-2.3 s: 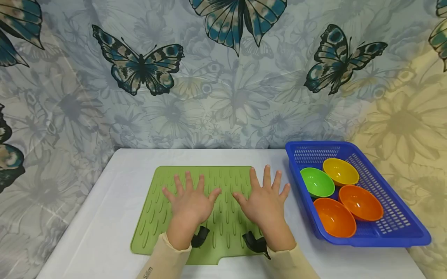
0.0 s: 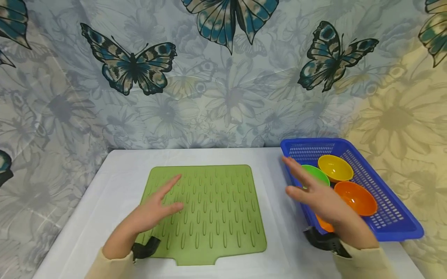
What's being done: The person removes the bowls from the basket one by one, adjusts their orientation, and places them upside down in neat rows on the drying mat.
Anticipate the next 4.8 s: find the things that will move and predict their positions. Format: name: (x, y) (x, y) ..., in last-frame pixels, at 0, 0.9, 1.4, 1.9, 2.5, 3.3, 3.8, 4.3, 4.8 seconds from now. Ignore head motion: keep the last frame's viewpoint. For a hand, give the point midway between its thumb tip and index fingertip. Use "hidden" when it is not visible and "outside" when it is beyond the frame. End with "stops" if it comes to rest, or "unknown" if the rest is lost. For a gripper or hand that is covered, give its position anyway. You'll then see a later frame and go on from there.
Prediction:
orange plastic bowl: (324, 224) (324, 224) (324, 224) (324, 224) (330, 213) (338, 198) (324, 187) (305, 194) (273, 207)
left hand: (188, 188) (137, 210) (142, 213) stops
right hand: (290, 173) (381, 194) (363, 203) (345, 203) (347, 210) (351, 197) (343, 185) (322, 181) (291, 184)

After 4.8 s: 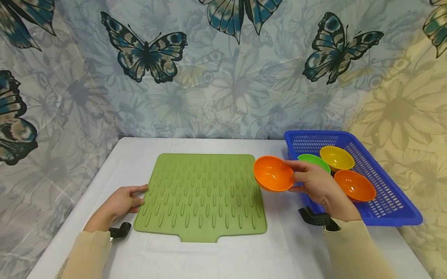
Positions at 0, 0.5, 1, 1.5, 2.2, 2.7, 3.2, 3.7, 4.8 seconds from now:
orange plastic bowl: (274, 174) (251, 179) (240, 179) (233, 182) (227, 182) (227, 183) (234, 199) (237, 202) (233, 189)
left hand: (151, 195) (153, 193) (199, 177) (224, 179) (222, 180) (225, 192) (234, 219) (239, 226) (237, 186)
right hand: (293, 170) (271, 174) (259, 175) (253, 178) (277, 154) (274, 159) (253, 174) (247, 187) (243, 189)

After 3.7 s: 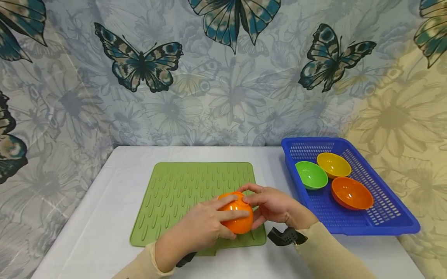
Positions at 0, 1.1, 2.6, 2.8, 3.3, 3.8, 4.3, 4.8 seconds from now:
orange plastic bowl: (235, 213) (231, 200) (169, 170) stops
left hand: (238, 238) (235, 197) (171, 165) (168, 165) stops
right hand: (246, 197) (241, 200) (178, 165) (176, 165) (175, 166) (175, 166) (177, 168) (180, 169)

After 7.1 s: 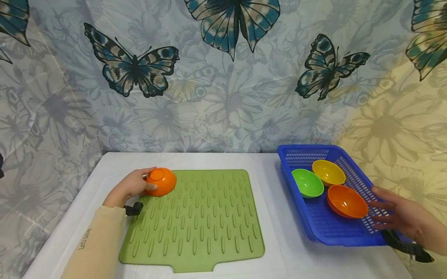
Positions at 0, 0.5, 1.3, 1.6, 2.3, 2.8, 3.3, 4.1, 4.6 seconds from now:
orange plastic bowl: (347, 201) (347, 201) (347, 201) (344, 200) (346, 200) (355, 197) (338, 191) (282, 191) (260, 195)
left hand: (162, 178) (162, 179) (163, 178) (162, 178) (162, 178) (162, 179) (162, 179) (160, 178) (214, 182)
right hand: (384, 189) (376, 193) (363, 195) (361, 201) (358, 202) (372, 201) (350, 192) (295, 190) (273, 195)

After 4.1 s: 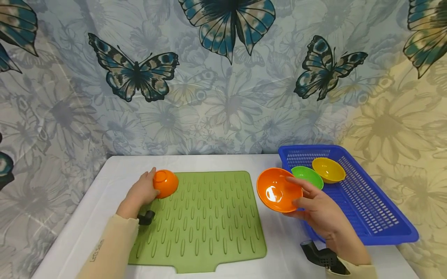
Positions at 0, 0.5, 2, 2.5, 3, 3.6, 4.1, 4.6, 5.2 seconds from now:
orange plastic bowl: (279, 190) (258, 195) (233, 198) (237, 204) (240, 217) (244, 230) (241, 222) (231, 215) (223, 201)
left hand: (163, 180) (213, 183) (232, 199) (235, 215) (240, 239) (241, 256) (252, 246) (238, 216) (225, 200)
right hand: (294, 189) (273, 195) (268, 187) (268, 188) (260, 201) (253, 215) (251, 208) (242, 205) (235, 198)

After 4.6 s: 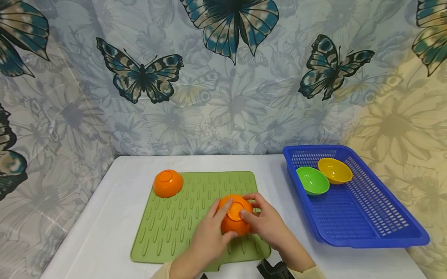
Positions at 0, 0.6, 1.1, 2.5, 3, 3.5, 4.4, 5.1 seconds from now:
orange plastic bowl: (235, 215) (227, 201) (214, 183) (212, 185) (212, 185) (216, 184) (227, 185) (226, 185)
left hand: (241, 216) (229, 200) (216, 182) (214, 181) (214, 181) (219, 180) (231, 182) (231, 183)
right hand: (246, 205) (238, 199) (225, 181) (221, 182) (222, 181) (227, 181) (237, 182) (247, 173)

